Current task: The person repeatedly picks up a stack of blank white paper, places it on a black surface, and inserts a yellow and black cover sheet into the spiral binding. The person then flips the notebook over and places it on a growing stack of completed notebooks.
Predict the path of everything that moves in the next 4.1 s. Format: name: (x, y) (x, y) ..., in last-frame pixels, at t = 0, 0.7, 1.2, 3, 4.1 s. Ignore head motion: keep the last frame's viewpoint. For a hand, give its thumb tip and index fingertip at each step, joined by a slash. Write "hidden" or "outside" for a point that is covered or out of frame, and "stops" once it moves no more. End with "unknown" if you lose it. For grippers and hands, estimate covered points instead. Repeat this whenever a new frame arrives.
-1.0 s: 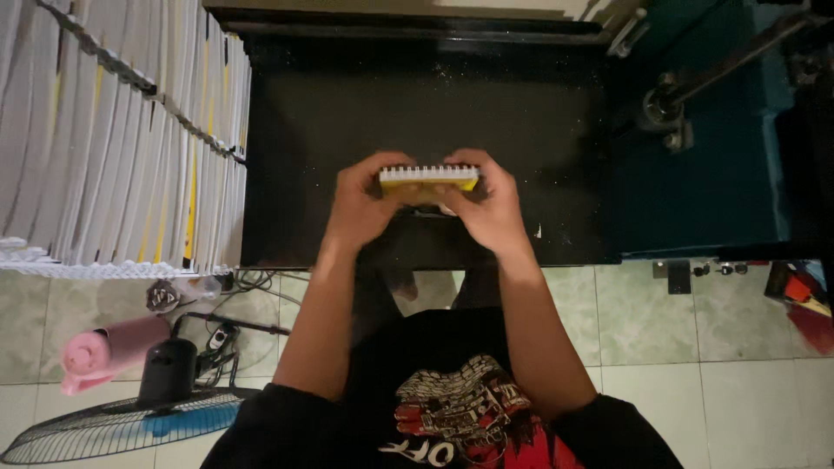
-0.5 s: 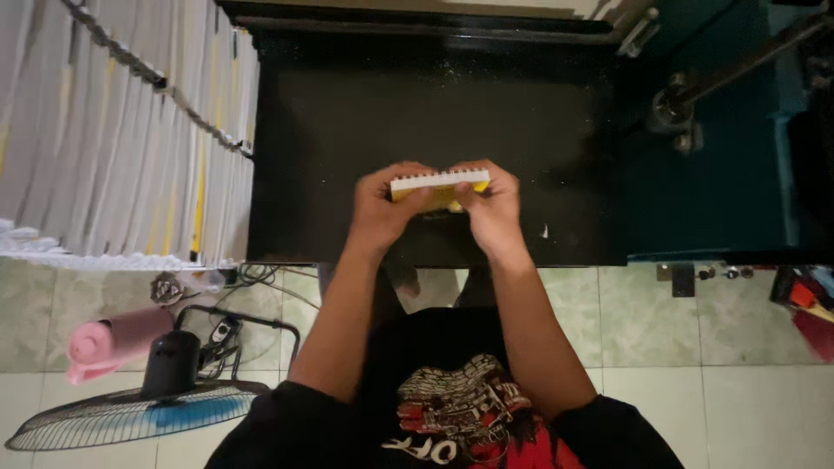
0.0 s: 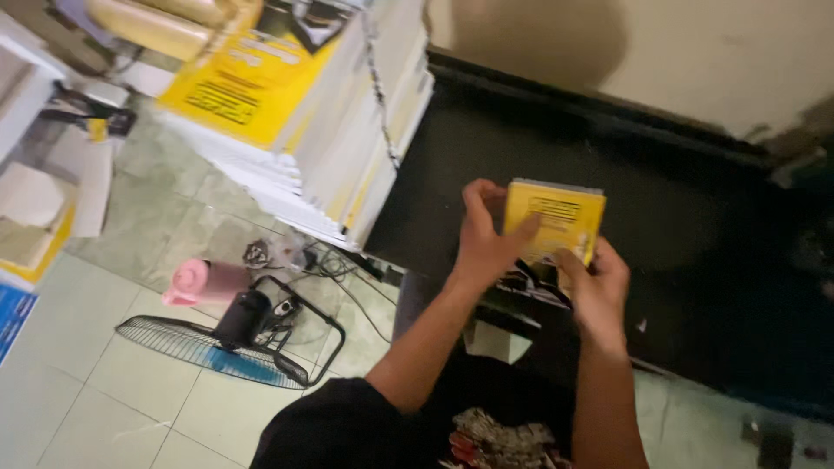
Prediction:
yellow and black spiral notebook: (550, 237) (518, 320) (486, 160) hidden hidden
left hand: (535, 225)/(502, 200) (488, 343)/(535, 327) (466, 296)/(464, 122) unknown
right hand: (559, 256)/(569, 245) (548, 298)/(542, 274) (580, 259)/(561, 232) (775, 436)/(776, 405) outside

